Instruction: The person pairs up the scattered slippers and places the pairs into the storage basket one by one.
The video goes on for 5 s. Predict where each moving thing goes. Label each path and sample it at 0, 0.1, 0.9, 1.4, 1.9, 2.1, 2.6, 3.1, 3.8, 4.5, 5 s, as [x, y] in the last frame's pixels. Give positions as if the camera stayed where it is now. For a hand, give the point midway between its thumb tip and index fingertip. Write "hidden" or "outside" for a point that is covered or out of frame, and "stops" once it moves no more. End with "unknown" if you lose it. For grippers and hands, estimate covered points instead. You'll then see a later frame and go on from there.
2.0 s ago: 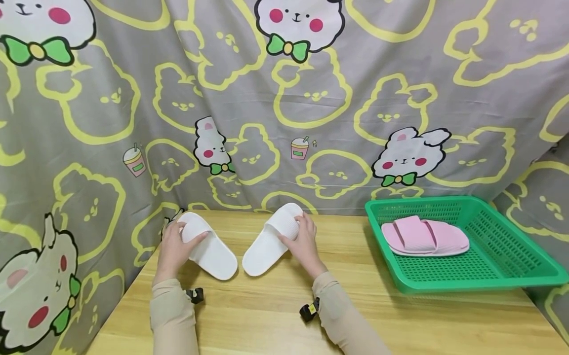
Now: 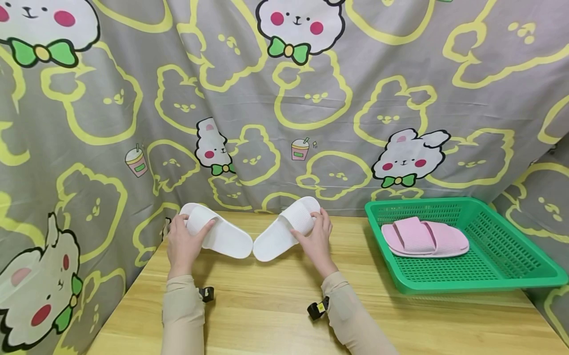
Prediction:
white slipper: [218, 233] [220, 233] [226, 231] [229, 230] [234, 230] [235, 230] [239, 229] [246, 229] [250, 229] [254, 230] [257, 231]
left hand: [199, 221] [200, 220] [207, 219] [211, 219] [215, 219] [217, 219] [222, 220] [230, 221] [234, 222] [239, 223] [240, 223]

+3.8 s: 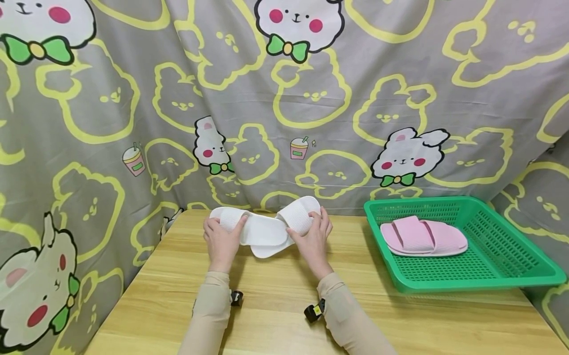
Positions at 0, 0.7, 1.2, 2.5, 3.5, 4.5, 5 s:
white slipper: [249, 229] [253, 229] [256, 230] [262, 226] [268, 224] [272, 224] [273, 223]
white slipper: [288, 226] [288, 225] [287, 225] [295, 221] [300, 219] stops
left hand: [232, 221] [237, 222] [239, 222] [245, 223] [256, 225] stops
right hand: [298, 224] [296, 225] [296, 225] [305, 220] [309, 218] stops

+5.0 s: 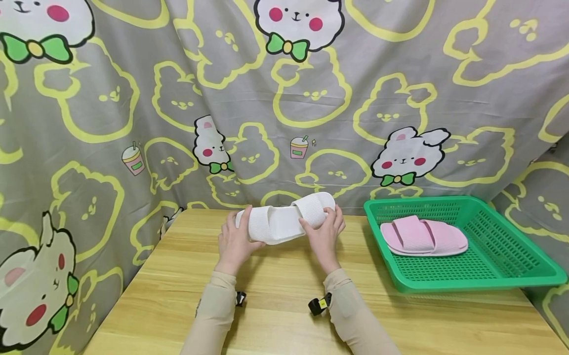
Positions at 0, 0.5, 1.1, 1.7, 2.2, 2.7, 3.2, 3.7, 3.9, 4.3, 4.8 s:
left hand: [257, 226] [258, 227] [260, 227] [264, 227] [265, 227] [266, 227] [267, 227] [267, 227] [267, 228] [268, 228] [272, 229]

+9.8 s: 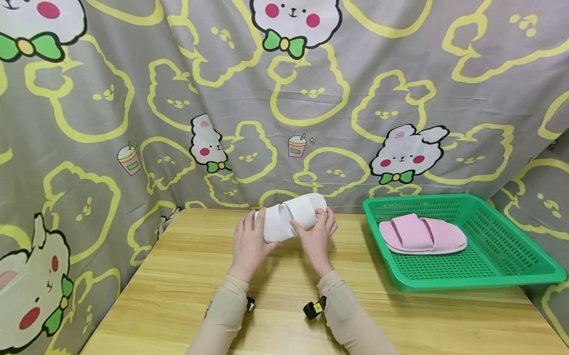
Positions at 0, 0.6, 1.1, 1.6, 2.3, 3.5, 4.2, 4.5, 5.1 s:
right hand: [303, 218] [304, 217] [304, 217] [303, 215] [305, 208] [312, 215] [326, 225] [334, 228] [355, 237]

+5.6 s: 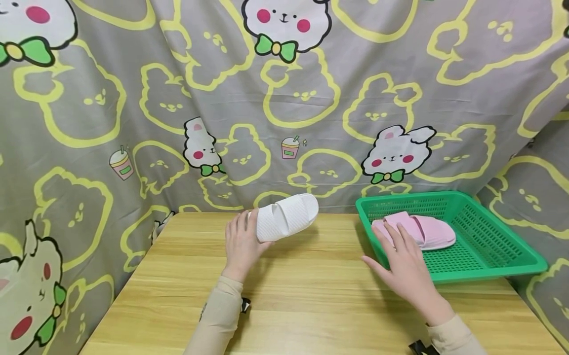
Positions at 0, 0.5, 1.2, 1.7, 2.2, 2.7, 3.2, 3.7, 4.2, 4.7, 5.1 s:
white slipper: [276, 221] [276, 221] [277, 222] [276, 221] [277, 221] [277, 221] [284, 217] [291, 209] [299, 204] [307, 196] [312, 194]
white slipper: [291, 214] [291, 214] [293, 215] [292, 214] [292, 215] [293, 214] [301, 211] [308, 203] [316, 197] [324, 191] [330, 189]
left hand: [265, 228] [265, 228] [266, 229] [266, 229] [266, 229] [268, 229] [273, 225] [280, 216] [288, 209] [296, 202] [301, 199]
right hand: [370, 244] [386, 256] [409, 259] [422, 259] [428, 259] [429, 259] [429, 260] [429, 258] [430, 259] [429, 258] [423, 256]

